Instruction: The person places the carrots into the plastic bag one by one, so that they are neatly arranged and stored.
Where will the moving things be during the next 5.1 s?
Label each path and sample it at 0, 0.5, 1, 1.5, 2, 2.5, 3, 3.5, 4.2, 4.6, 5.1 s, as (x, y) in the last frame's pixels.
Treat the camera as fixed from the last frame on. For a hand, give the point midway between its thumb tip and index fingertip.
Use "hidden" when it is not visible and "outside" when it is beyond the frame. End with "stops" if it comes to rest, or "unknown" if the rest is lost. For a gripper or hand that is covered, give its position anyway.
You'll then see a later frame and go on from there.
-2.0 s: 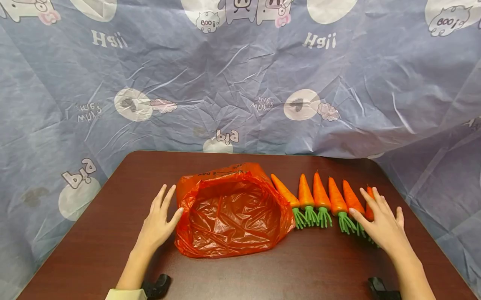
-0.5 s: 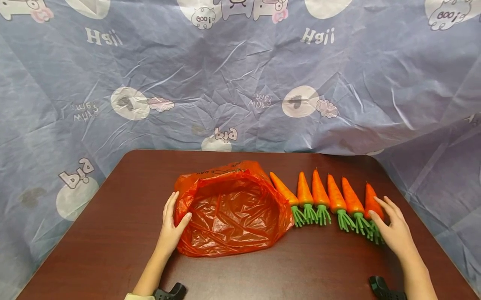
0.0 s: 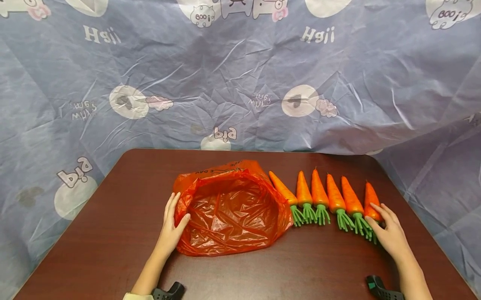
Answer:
orange toy carrot with green top: (372, 206) (373, 206) (373, 209) (373, 211) (376, 210) (371, 204) (358, 202) (340, 203) (316, 209) (299, 219) (285, 226)
right hand: (375, 210) (377, 211) (377, 213) (377, 216) (381, 215) (375, 209) (366, 205) (348, 208) (325, 215) (309, 225) (295, 233)

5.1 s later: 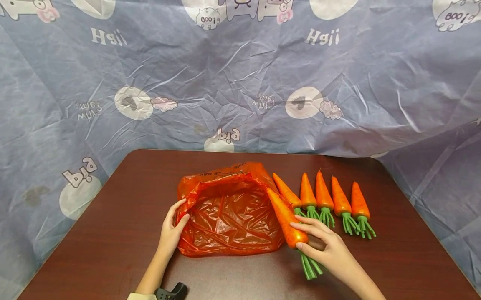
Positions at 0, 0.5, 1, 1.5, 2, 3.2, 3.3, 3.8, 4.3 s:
orange toy carrot with green top: (291, 227) (279, 235) (265, 237) (248, 234) (238, 233) (208, 224) (205, 224) (199, 220) (197, 216)
right hand: (300, 235) (287, 243) (271, 243) (253, 242) (243, 240) (210, 226) (208, 225) (199, 220) (197, 214)

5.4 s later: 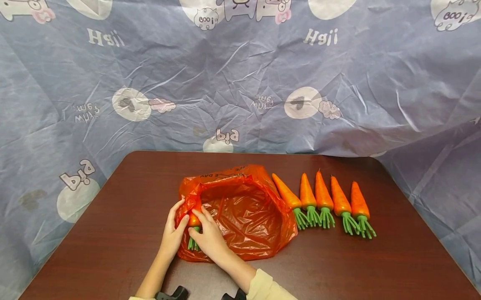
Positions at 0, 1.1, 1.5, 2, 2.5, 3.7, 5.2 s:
right hand: (195, 219) (204, 219) (210, 216) (222, 217) (235, 218) (285, 214) (350, 202)

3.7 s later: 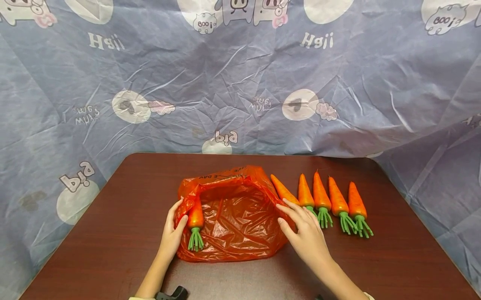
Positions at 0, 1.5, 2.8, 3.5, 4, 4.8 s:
orange toy carrot with green top: (356, 205) (356, 205) (357, 204) (362, 206) (362, 203) (344, 201)
right hand: (283, 213) (347, 201) (358, 207) (363, 209) (364, 205) (346, 206)

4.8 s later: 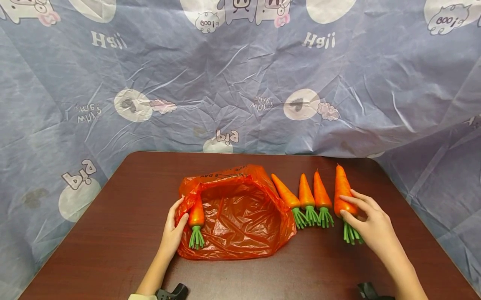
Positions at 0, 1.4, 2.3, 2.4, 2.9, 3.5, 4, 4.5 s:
orange toy carrot with green top: (345, 200) (293, 214) (257, 224) (254, 224) (237, 221) (222, 217) (213, 212) (211, 210)
right hand: (346, 205) (295, 225) (261, 231) (258, 231) (239, 227) (223, 221) (212, 216) (211, 214)

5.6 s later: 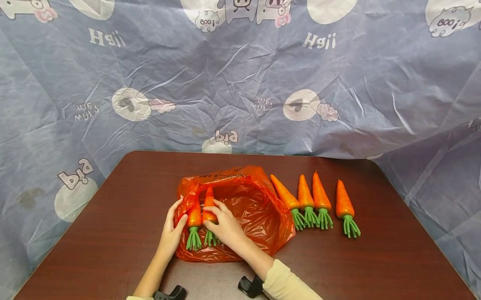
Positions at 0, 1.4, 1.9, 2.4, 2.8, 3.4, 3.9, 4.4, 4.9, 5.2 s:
right hand: (209, 215) (230, 209) (246, 209) (266, 209) (289, 209) (327, 205) (344, 205) stops

